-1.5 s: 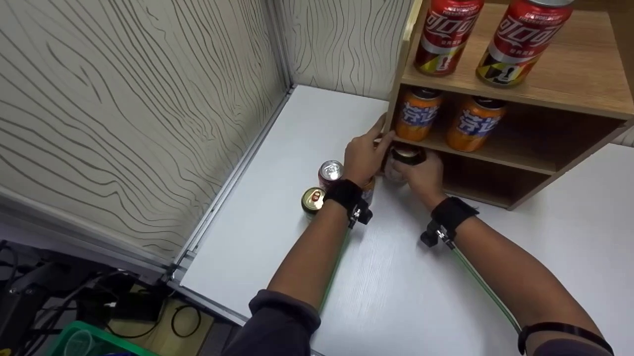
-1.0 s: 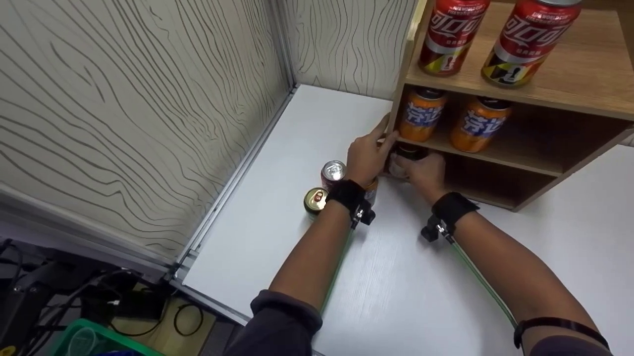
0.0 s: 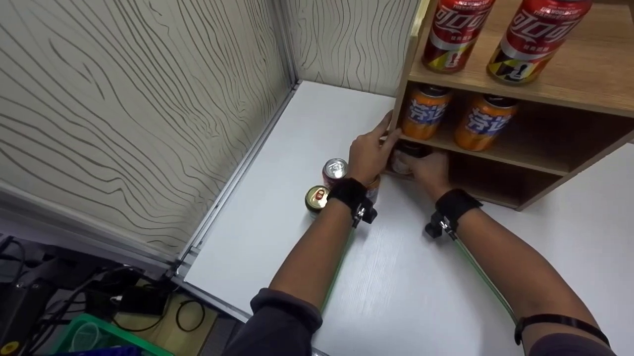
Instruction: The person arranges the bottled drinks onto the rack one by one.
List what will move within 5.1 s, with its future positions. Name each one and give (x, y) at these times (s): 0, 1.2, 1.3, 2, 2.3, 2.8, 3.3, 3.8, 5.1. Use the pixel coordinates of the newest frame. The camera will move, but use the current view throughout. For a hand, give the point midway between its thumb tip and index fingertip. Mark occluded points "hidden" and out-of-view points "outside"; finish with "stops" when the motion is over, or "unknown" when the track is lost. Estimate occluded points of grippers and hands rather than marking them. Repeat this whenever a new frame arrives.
right hand: (422, 149) (420, 155) (420, 155) (418, 156) (418, 156) (418, 155) (418, 155) (418, 156) (448, 185)

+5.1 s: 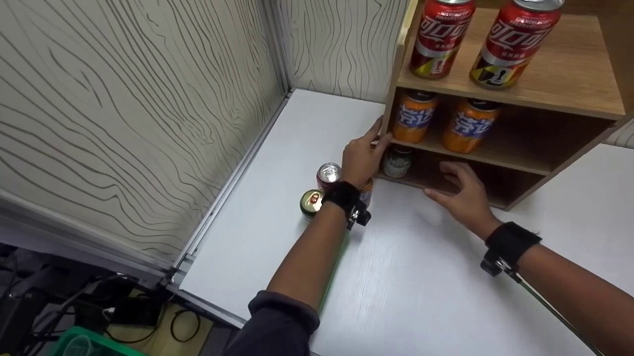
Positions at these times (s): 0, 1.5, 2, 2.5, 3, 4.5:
right hand: (438, 186) (596, 171) (600, 180) (571, 183) (549, 183) (536, 180)

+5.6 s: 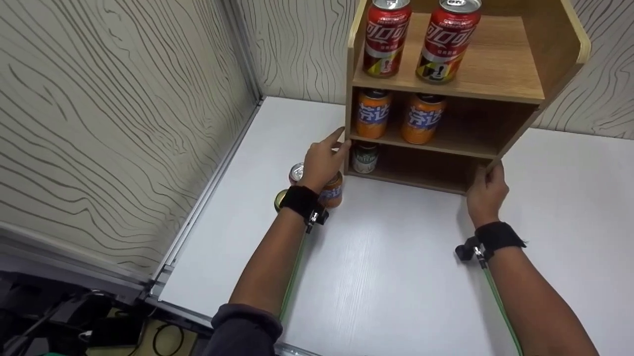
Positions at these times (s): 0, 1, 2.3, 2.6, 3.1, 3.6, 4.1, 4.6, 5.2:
green and white can with gold top: (280, 202) hidden (289, 208) (289, 208) (288, 206) (301, 196) (330, 188) (364, 182) (391, 177)
left hand: (355, 142) (320, 174) (298, 215) (298, 216) (299, 214) (313, 204) (340, 197) (374, 193) (399, 187)

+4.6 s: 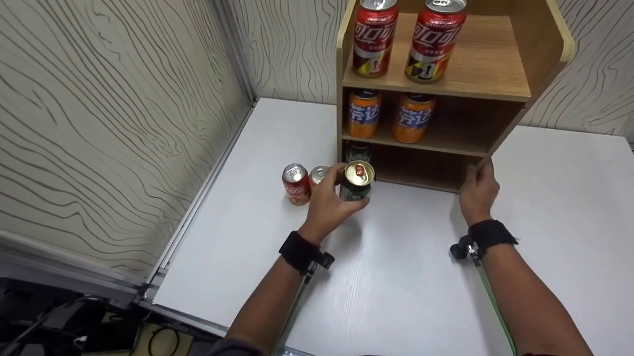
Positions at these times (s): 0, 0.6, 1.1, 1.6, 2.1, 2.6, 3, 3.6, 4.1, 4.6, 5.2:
green and white can with gold top: (357, 182) (383, 176) (394, 169) (399, 166) stops
left hand: (366, 192) (391, 186) (401, 181) (406, 177) (408, 171) (406, 165) stops

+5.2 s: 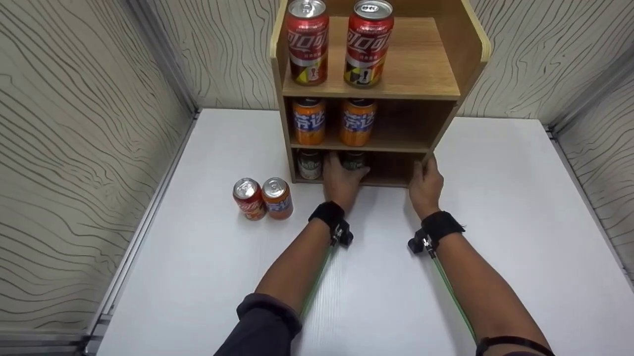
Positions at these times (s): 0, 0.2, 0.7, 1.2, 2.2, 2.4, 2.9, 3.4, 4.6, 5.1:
left hand: (360, 166) (360, 166) (358, 169) (358, 175) (341, 179) (332, 181) (297, 183) (262, 191) (256, 202) (258, 201)

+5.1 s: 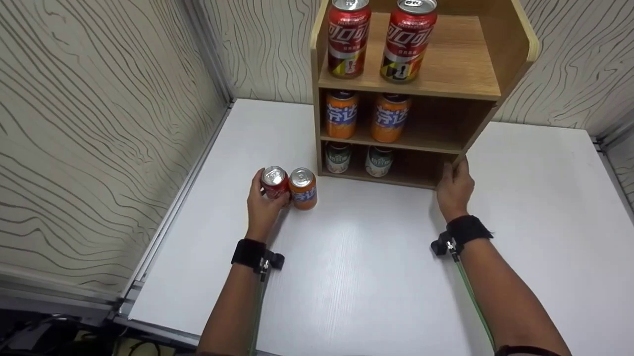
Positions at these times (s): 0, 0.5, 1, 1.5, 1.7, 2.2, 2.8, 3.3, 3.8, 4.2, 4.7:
red Coca-Cola can: (275, 184) (273, 185) (269, 185) (269, 181) (270, 178) (274, 163) (289, 144) (322, 119) (338, 103) (367, 83) (405, 60)
left hand: (284, 190) (283, 191) (278, 189) (277, 184) (278, 180) (282, 165) (298, 145) (330, 124) (346, 106) (374, 85) (408, 63)

